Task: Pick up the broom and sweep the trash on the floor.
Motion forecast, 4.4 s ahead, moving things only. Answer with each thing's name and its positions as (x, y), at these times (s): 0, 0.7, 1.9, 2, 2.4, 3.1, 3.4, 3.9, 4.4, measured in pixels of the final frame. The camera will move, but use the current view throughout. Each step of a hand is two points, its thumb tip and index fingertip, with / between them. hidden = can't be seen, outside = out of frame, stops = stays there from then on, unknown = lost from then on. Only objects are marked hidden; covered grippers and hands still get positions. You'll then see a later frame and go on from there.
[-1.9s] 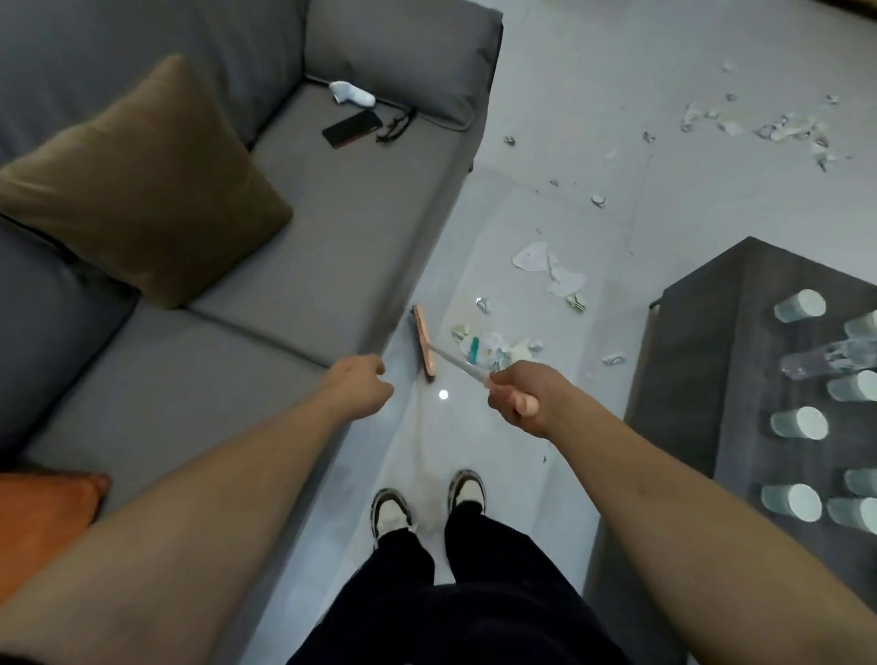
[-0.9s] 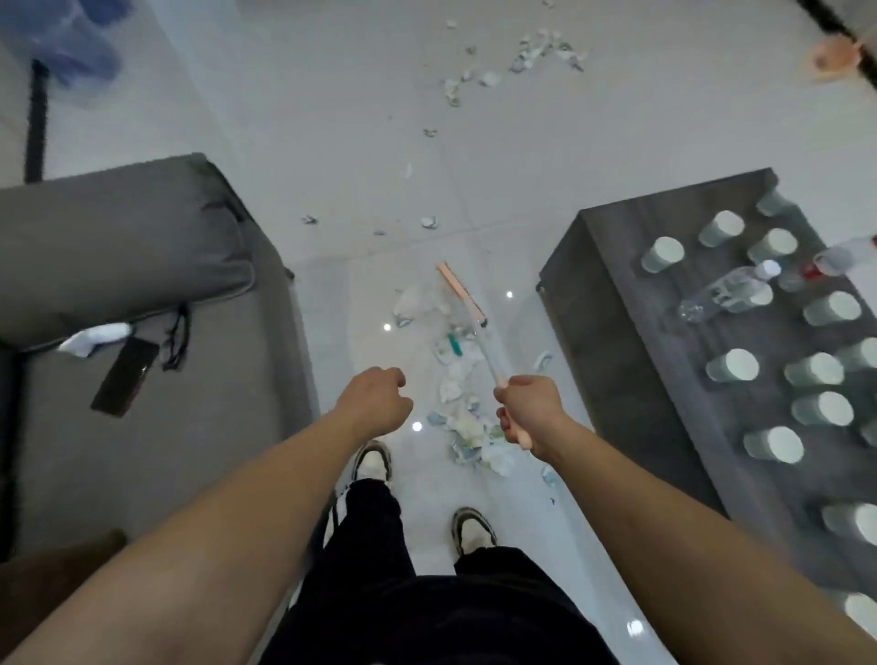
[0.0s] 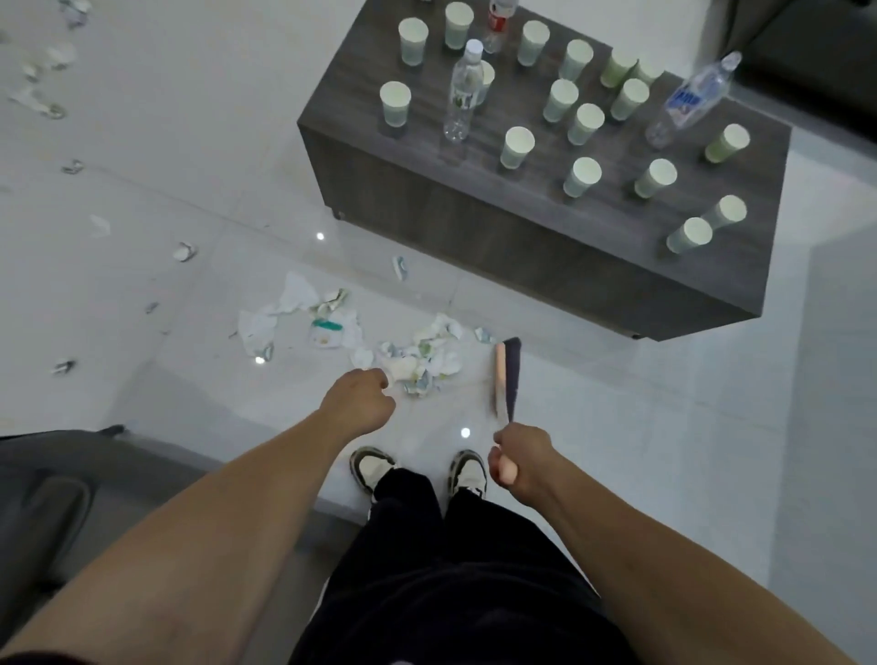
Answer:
peach broom with white handle: (503, 404) (372, 338) (358, 219) (375, 214) (409, 250) (397, 412) (368, 355) (226, 261) (69, 222)
pile of paper scraps: (391, 348) (391, 348) (391, 348) (391, 348) (391, 348) (391, 348) (391, 348) (201, 239) (40, 206)
left hand: (384, 396)/(383, 379) (308, 404)/(308, 382) (257, 356)/(244, 343) (295, 354)/(280, 345) (372, 350)/(356, 344) (349, 450)/(327, 441) (322, 428)/(304, 421) (244, 366)/(224, 365) (122, 343)/(116, 336)
right hand: (499, 445)/(496, 432) (395, 387)/(391, 382) (381, 260)/(366, 253) (395, 261)/(384, 252) (437, 274)/(440, 266) (426, 374)/(426, 369) (391, 309)/(392, 312) (254, 238)/(246, 239) (154, 232)/(152, 223)

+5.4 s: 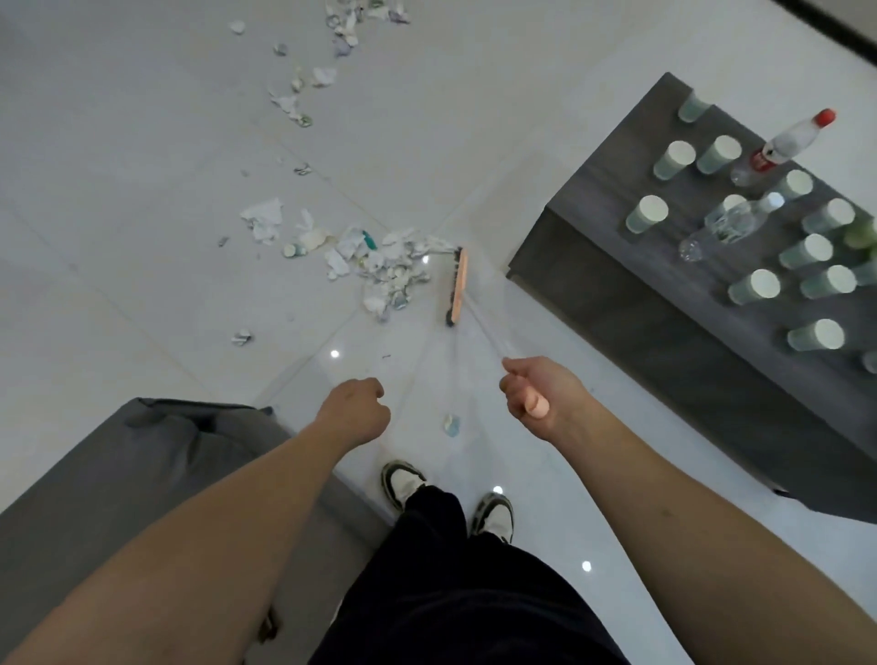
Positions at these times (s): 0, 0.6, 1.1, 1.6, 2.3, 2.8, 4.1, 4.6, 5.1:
peach broom with white handle: (480, 321) (435, 414) (377, 334) (357, 337) (363, 115) (277, 161) (73, 107) outside outside
pile of paper scraps: (373, 261) (359, 266) (328, 251) (322, 236) (336, 42) (340, 150) (340, 150) outside outside
left hand: (376, 405)/(377, 387) (370, 411)/(372, 392) (334, 384)/(334, 367) (286, 349)/(286, 339) (322, 213)/(314, 213) (269, 208)/(260, 207) (50, 155)/(56, 155) (49, 47)/(57, 49) outside
right hand: (505, 370)/(511, 369) (441, 442)/(451, 438) (397, 388)/(399, 385) (412, 333)/(411, 335) (415, 143)/(406, 132) (330, 158)/(330, 168) (121, 99)/(127, 104) (165, 18)/(162, 15) outside

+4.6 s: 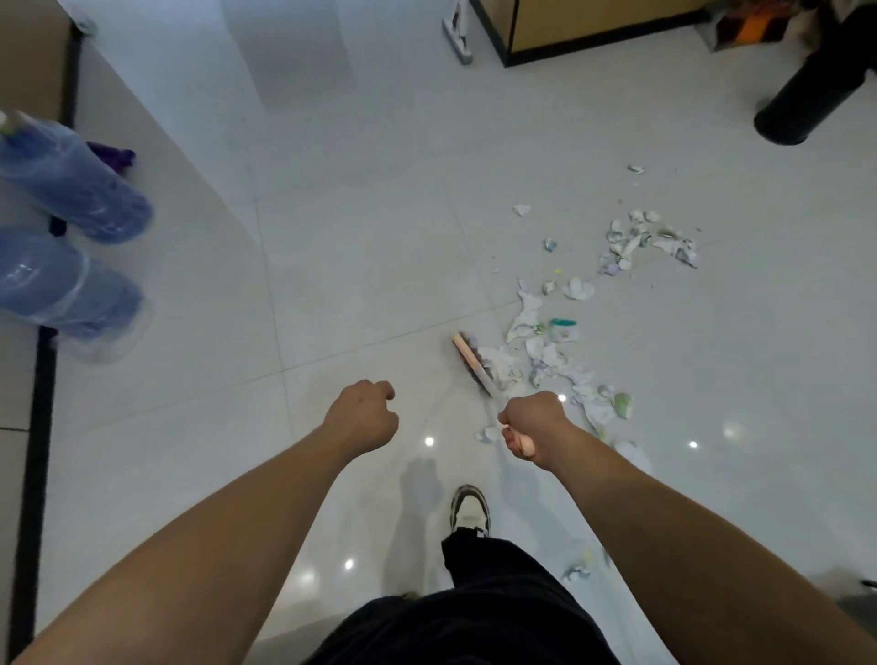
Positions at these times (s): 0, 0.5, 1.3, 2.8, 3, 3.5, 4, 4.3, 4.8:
peach broom with white handle: (492, 387) (469, 329) (468, 385) (661, 497) (673, 491) (642, 281) (616, 318) (512, 326) (511, 197)
pile of paper scraps: (551, 357) (540, 298) (540, 298) (609, 352) (609, 326) (599, 281) (576, 266) (576, 266) (558, 252)
left hand: (384, 409)/(388, 389) (417, 325)/(425, 314) (475, 338)/(489, 338) (556, 399)/(571, 396) (554, 350)/(569, 348) (572, 253)/(583, 257) (566, 239)/(577, 247) (517, 218)/(531, 228) (474, 138)/(489, 147)
right hand: (506, 422)/(504, 416) (493, 363)/(491, 363) (460, 441)/(465, 436) (604, 531)/(612, 527) (621, 494)/(628, 493) (620, 307)/(622, 310) (558, 326)/(564, 321) (476, 312)/(485, 312) (477, 211)/(483, 211)

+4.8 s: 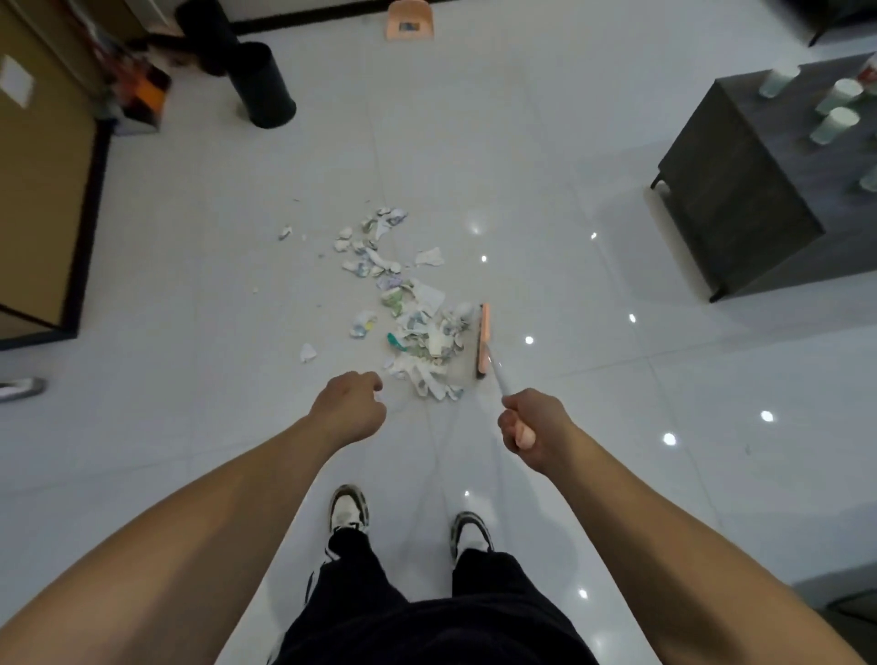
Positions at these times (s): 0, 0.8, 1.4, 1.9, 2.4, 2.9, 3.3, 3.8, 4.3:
peach broom with white handle: (495, 367) (307, 336) (408, 289) (457, 177) (384, 108) (366, 77) (351, 76) (330, 45) (289, 62)
pile of paper scraps: (418, 326) (351, 294) (381, 286) (381, 286) (351, 166) (342, 142) (356, 120) (373, 284) (373, 284)
left hand: (375, 399)/(377, 382) (225, 392)/(238, 376) (294, 312)/(302, 301) (368, 234)/(372, 229) (327, 161)/(324, 160) (300, 148)/(291, 153) (330, 126)/(322, 135) (322, 119)/(310, 130) (329, 112)/(319, 127)
right hand: (507, 410)/(506, 403) (330, 373)/(329, 371) (424, 317)/(424, 310) (465, 214)/(462, 212) (414, 132)/(411, 130) (393, 86)/(388, 92) (376, 61)/(379, 69) (358, 42)/(357, 49) (319, 55)/(319, 58)

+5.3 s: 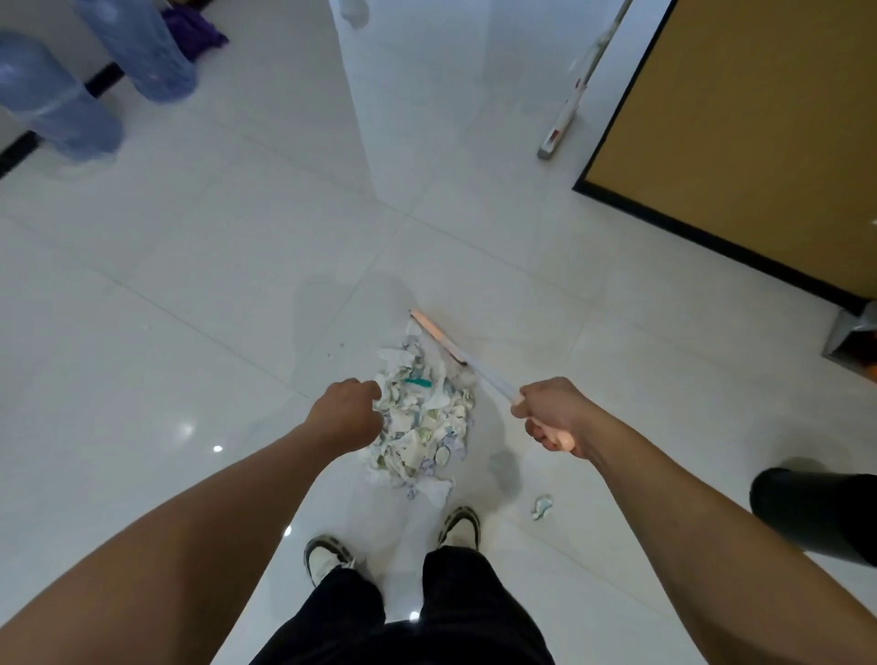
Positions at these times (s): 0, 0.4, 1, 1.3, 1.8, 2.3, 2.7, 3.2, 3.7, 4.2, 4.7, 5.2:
peach broom with white handle: (477, 367) (332, 346) (176, 356) (62, 371) outside outside (77, 315) (173, 388) (367, 601) (476, 590) (581, 541) (552, 572)
pile of paper scraps: (418, 418) (408, 395) (408, 395) (408, 395) (408, 395) (408, 395) (408, 395) (171, 407) (417, 412) stops
left hand: (373, 408)/(377, 388) (256, 417)/(264, 396) (95, 397)/(114, 378) (30, 428)/(53, 405) outside outside outside/(30, 297) (153, 363)/(187, 353) (288, 454)/(318, 440) (416, 440)/(436, 428) (444, 538)/(460, 514) (395, 527)/(406, 498)
right hand: (521, 415)/(517, 409) (374, 389)/(370, 386) (176, 393)/(179, 386) (90, 393)/(101, 388) outside outside (61, 353)/(66, 351) (141, 447)/(150, 443) (309, 609)/(313, 614) (435, 639)/(436, 637) (580, 607)/(577, 605) (575, 657)/(570, 641)

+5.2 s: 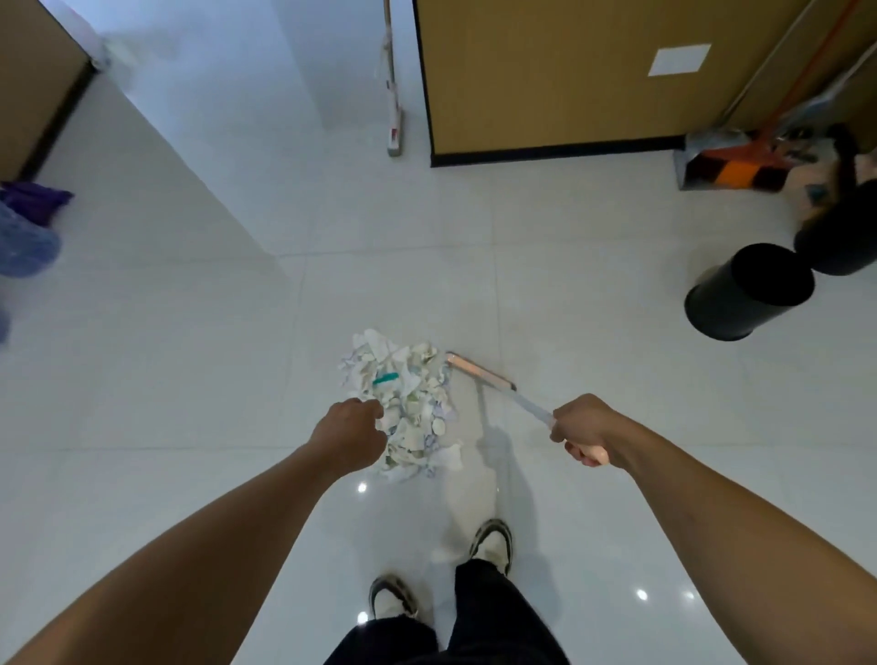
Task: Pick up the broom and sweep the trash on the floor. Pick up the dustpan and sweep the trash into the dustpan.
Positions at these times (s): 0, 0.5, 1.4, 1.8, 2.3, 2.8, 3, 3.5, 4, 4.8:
peach broom with white handle: (518, 398) (559, 501) outside outside outside outside outside outside outside outside
left hand: (380, 427)/(382, 408) (462, 436)/(470, 410) outside outside outside outside outside outside outside outside
right hand: (562, 440)/(557, 437) (596, 581)/(591, 573) outside outside outside outside outside outside outside outside

